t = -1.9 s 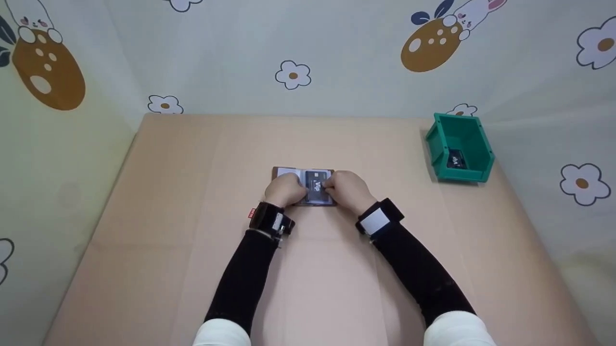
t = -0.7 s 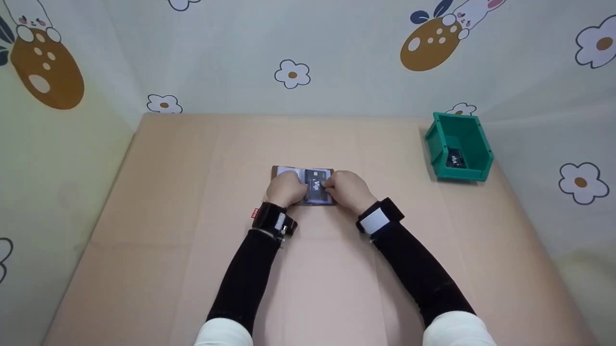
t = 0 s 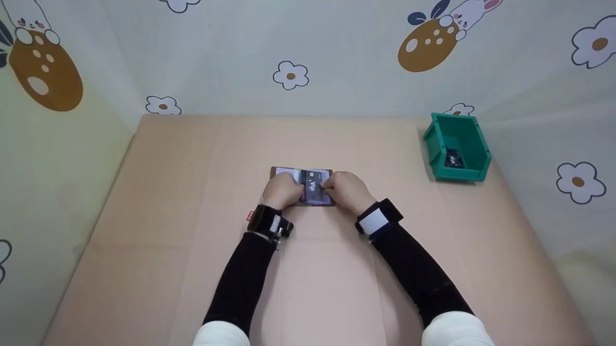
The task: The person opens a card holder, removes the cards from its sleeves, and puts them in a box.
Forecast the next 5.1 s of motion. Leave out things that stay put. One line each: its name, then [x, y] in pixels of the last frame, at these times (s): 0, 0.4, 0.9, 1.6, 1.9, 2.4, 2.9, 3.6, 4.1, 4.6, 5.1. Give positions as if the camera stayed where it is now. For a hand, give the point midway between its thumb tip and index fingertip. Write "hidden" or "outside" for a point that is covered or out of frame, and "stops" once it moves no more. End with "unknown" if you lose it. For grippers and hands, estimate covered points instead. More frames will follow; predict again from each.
black VIP card: [312, 185] [306, 186] [299, 185] [294, 184] [294, 183] [303, 176] [309, 176] [311, 177] [313, 176] [320, 174] [335, 171]
left hand: [293, 193] [288, 193] [281, 192] [276, 192] [277, 189] [286, 185] [291, 186] [293, 185] [296, 187] [282, 184] [269, 195]
right hand: [320, 192] [319, 191] [319, 191] [319, 191] [319, 191] [319, 191] [321, 187] [319, 183] [321, 183] [327, 182] [343, 175]

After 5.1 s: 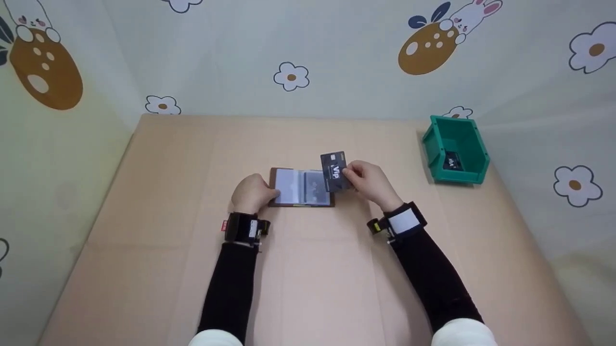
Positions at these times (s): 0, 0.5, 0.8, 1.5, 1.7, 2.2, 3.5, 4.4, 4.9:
black VIP card: [335, 172] [400, 149] [450, 146] [454, 163] stops
right hand: [342, 176] [406, 154] [454, 151] [468, 158] [464, 157] [437, 149] [325, 192] [321, 197] [318, 197]

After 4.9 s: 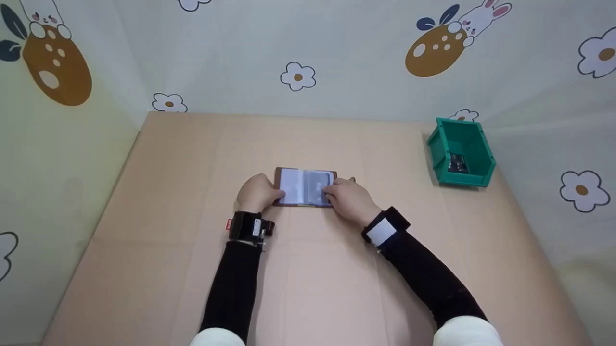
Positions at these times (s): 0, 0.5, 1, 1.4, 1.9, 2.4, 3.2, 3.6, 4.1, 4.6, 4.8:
left hand: [275, 198] [274, 199] [275, 199] [274, 197] [299, 191] [305, 202] [306, 202] [303, 201] [287, 196] [283, 200] [281, 202]

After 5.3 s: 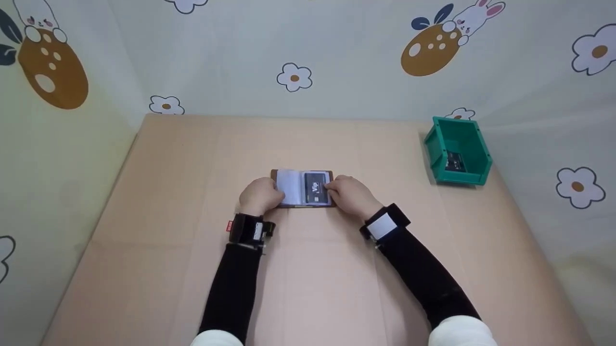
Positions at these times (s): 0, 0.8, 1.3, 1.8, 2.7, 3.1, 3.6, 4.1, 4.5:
black VIP card: [315, 187] [315, 187] [315, 187] [315, 187] [315, 187] [316, 188] [312, 187] [301, 186] [296, 185]
left hand: [272, 201] [270, 203] [268, 201] [287, 195] [298, 200] [299, 199] [294, 198] [285, 196] [280, 196]

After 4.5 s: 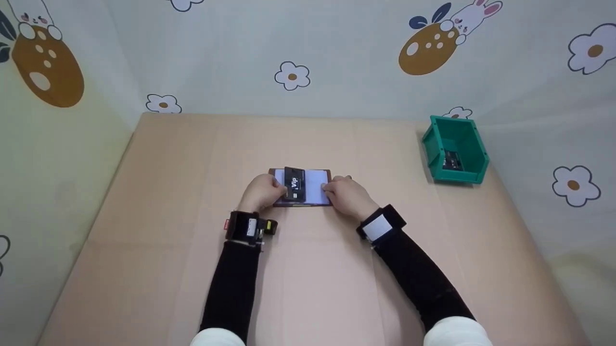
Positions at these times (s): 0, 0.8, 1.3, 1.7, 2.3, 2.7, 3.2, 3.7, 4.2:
black VIP card: [295, 184] [293, 182] [302, 176] [304, 176] [308, 176] [328, 169] [405, 149] [454, 151] [459, 154]
left hand: [278, 195] [277, 193] [285, 189] [287, 189] [289, 191] [274, 186] [266, 198] stops
right hand: [321, 193] [320, 192] [314, 189] [314, 190] [315, 188] [337, 179] [410, 157] [462, 155] [476, 159]

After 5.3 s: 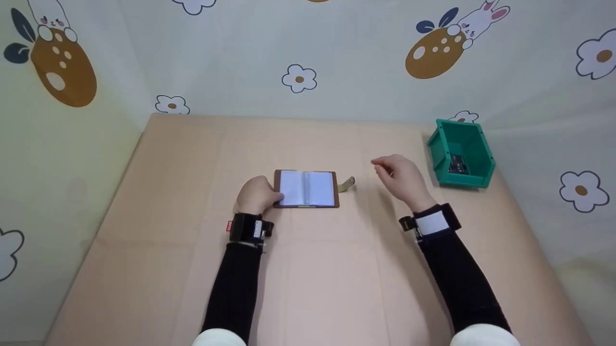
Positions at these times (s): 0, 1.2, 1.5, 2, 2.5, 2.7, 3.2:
right hand: [372, 167] [327, 196] [323, 198] [317, 199] [324, 197] [327, 196] [331, 192]

